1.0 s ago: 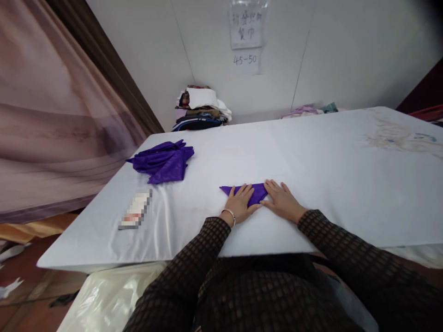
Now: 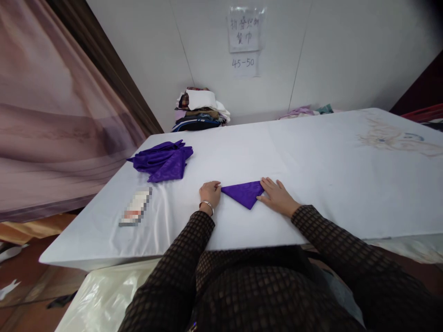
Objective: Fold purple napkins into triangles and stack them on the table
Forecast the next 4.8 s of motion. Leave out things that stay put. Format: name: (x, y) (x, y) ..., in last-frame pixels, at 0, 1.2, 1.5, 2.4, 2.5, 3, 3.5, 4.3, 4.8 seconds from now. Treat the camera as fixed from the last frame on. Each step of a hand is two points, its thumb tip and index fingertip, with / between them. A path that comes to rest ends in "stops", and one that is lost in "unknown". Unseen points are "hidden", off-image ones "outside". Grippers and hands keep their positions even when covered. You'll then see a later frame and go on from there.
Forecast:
purple napkin folded into a triangle: (247, 193) (247, 192) (246, 190) (247, 192) (248, 191) (249, 194) (247, 203) stops
left hand: (218, 187)/(220, 184) (254, 201)/(254, 189) (250, 202)/(253, 189) (255, 201)/(254, 189) (255, 201)/(254, 189) (248, 191)/(251, 187) (244, 195)/(242, 189) (245, 203)/(243, 193) (243, 179)/(247, 180)
right hand: (258, 197)/(258, 181) (258, 188)/(257, 174) (242, 205)/(241, 186) (263, 192)/(262, 181) (265, 192)/(263, 184) (263, 196)/(260, 195) (263, 191)/(262, 187) (248, 189)/(243, 188) (249, 186)/(245, 183)

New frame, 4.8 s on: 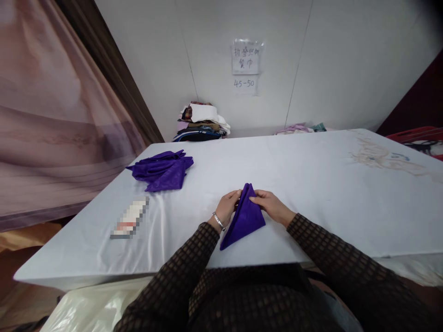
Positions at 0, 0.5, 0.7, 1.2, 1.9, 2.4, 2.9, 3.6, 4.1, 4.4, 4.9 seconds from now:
right hand: (250, 199)/(245, 195) (250, 197)/(243, 192) (251, 196)/(244, 190) (250, 198)/(249, 187) (251, 198)/(248, 193) (251, 199)/(248, 198) (250, 201)/(248, 199) (249, 202)/(246, 199) (250, 199)/(249, 198) (249, 199)/(248, 193) (249, 196)/(250, 197)

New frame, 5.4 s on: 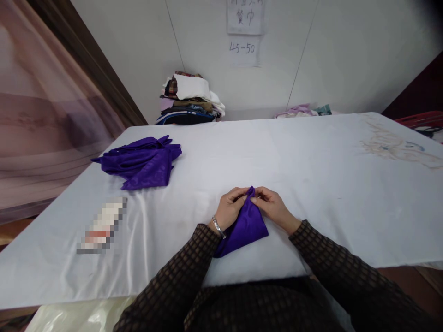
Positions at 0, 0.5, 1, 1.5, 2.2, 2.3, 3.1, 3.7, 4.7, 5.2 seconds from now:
purple napkin folded into a triangle: (247, 226) (247, 228) (253, 219) (252, 215) (253, 211) (253, 212) stops
left hand: (248, 196)/(252, 191) (252, 199)/(250, 189) (246, 217)/(247, 194) (275, 236)/(274, 213) (272, 223)/(270, 211) (268, 213)/(269, 207) (258, 210)/(264, 193) stops
right hand: (252, 199)/(251, 196) (252, 198)/(250, 197) (257, 190)/(257, 192) (258, 189)/(259, 191) (262, 185)/(264, 183) (262, 184)/(264, 183) (261, 184)/(265, 182) (262, 169)/(261, 166) unknown

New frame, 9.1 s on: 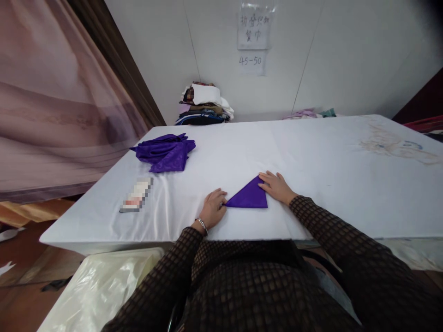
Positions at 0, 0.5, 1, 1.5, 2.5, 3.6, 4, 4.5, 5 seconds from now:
left hand: (221, 207)/(227, 206) (226, 205)/(226, 206) (223, 205)/(226, 204) (221, 207)/(227, 205) (215, 204)/(219, 205) (256, 206)/(253, 191) (260, 206)/(253, 190) (272, 204)/(264, 184) (271, 203)/(264, 186)
right hand: (260, 184)/(256, 177) (260, 184)/(256, 177) (260, 184)/(256, 177) (260, 185)/(256, 178) (260, 185)/(257, 177) (260, 184)/(256, 176) (259, 184)/(256, 177) (262, 180)/(256, 177) (260, 175)/(258, 178)

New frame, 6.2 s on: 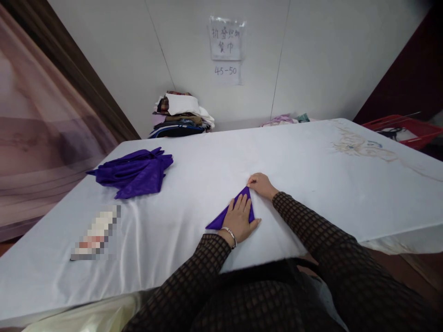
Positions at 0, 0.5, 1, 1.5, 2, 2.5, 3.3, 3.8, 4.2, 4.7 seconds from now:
purple napkin folded into a triangle: (237, 213) (237, 212) (236, 213) (237, 211) (237, 213) (240, 213) (244, 207) stops
left hand: (260, 219)/(251, 200) (259, 219)/(251, 200) (260, 219)/(251, 199) (260, 219)/(251, 199) (259, 215)/(250, 197) (250, 204)/(243, 190) (243, 193)/(244, 190) stops
right hand: (248, 185)/(248, 186) (251, 182)/(246, 181) (242, 197)/(238, 188) (254, 190)/(253, 188) (248, 200)/(252, 205) (245, 202)/(254, 207) (252, 194)/(257, 196) (246, 187)/(241, 183) (244, 191)/(239, 186) (244, 186)/(242, 189)

